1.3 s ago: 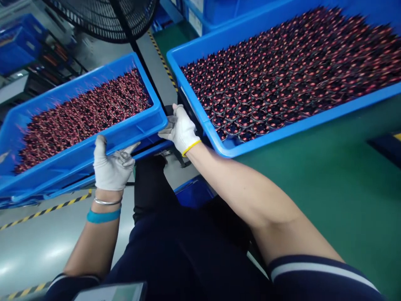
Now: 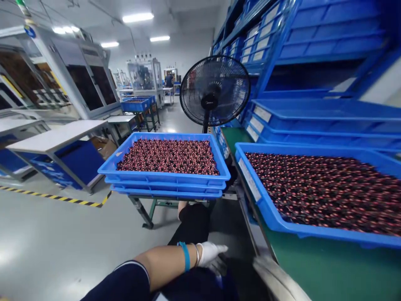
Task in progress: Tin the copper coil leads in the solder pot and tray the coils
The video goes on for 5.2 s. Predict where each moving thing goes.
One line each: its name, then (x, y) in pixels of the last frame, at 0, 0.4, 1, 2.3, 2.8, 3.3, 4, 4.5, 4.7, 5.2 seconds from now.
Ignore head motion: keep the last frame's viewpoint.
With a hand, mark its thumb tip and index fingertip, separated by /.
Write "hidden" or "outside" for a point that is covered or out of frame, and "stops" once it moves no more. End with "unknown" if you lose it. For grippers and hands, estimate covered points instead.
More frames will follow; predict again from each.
left hand: (229, 245)/(232, 255) (232, 245)/(230, 257) (301, 184)/(287, 166) (249, 154)/(247, 152) (266, 151)/(258, 150) outside unknown
right hand: (254, 285)/(244, 251) outside/(258, 276) unknown

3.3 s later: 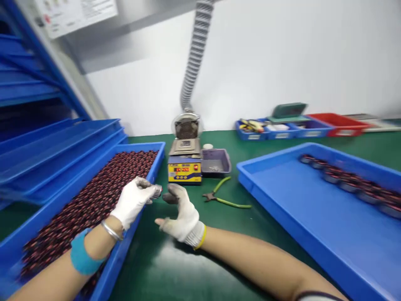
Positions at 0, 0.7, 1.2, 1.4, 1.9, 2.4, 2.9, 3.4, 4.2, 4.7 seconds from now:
black copper-wound coil: (156, 191) (169, 186) (170, 185) (170, 188) (166, 194) stops
left hand: (157, 186)/(149, 185) (174, 184)/(179, 178) (169, 185)/(167, 164) (159, 189)/(156, 161) (153, 189)/(155, 191) (144, 175)/(146, 177) (146, 172)/(141, 181) (161, 184)/(160, 186) (144, 174)/(144, 180) (150, 176)/(153, 178)
right hand: (156, 222)/(167, 188) (167, 194)/(170, 179) (170, 192)/(168, 180) (168, 196)/(168, 181) (167, 205)/(163, 187) (167, 207)/(163, 188) (165, 207)/(164, 188) (165, 208)/(164, 190) (166, 203)/(167, 186) (165, 207)/(166, 189)

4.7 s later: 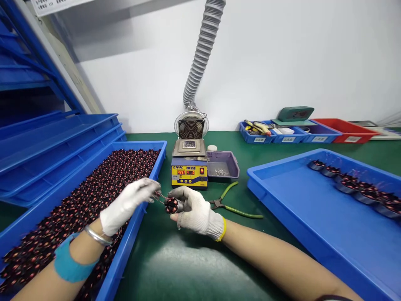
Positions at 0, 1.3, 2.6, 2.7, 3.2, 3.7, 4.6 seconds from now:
black copper-wound coil: (172, 205) (174, 203) (177, 210) (177, 209) (184, 189) (191, 125) (184, 130)
left hand: (154, 182)/(156, 184) (168, 197)/(167, 195) (162, 197)/(162, 200) (162, 195)/(162, 199) (145, 175)/(159, 180) (176, 220)/(171, 220) (177, 218)/(172, 218)
right hand: (171, 219)/(171, 197) (173, 215)/(170, 195) (179, 219)/(170, 201) (180, 219)/(170, 201) (186, 192)/(179, 180) (189, 121)/(195, 128) (181, 128)/(192, 126)

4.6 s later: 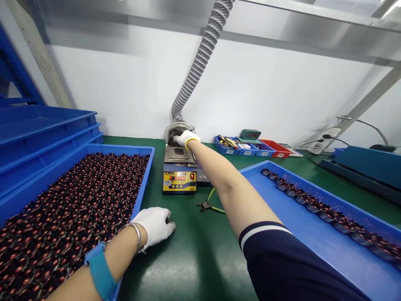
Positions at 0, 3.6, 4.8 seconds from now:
right hand: (174, 137)/(182, 135) (149, 272)/(146, 261) (165, 219)/(164, 198)

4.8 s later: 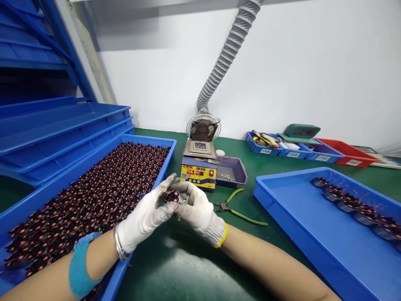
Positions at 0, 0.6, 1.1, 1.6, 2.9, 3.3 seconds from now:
black copper-wound coil: (172, 197) (173, 200) (210, 135) (201, 131) hidden (198, 125)
left hand: (177, 197)/(177, 174) (128, 161)/(146, 157) (178, 231)/(181, 218) stops
right hand: (172, 208)/(175, 189) (170, 209)/(178, 189) (206, 131)/(207, 140) (200, 128)/(208, 123) unknown

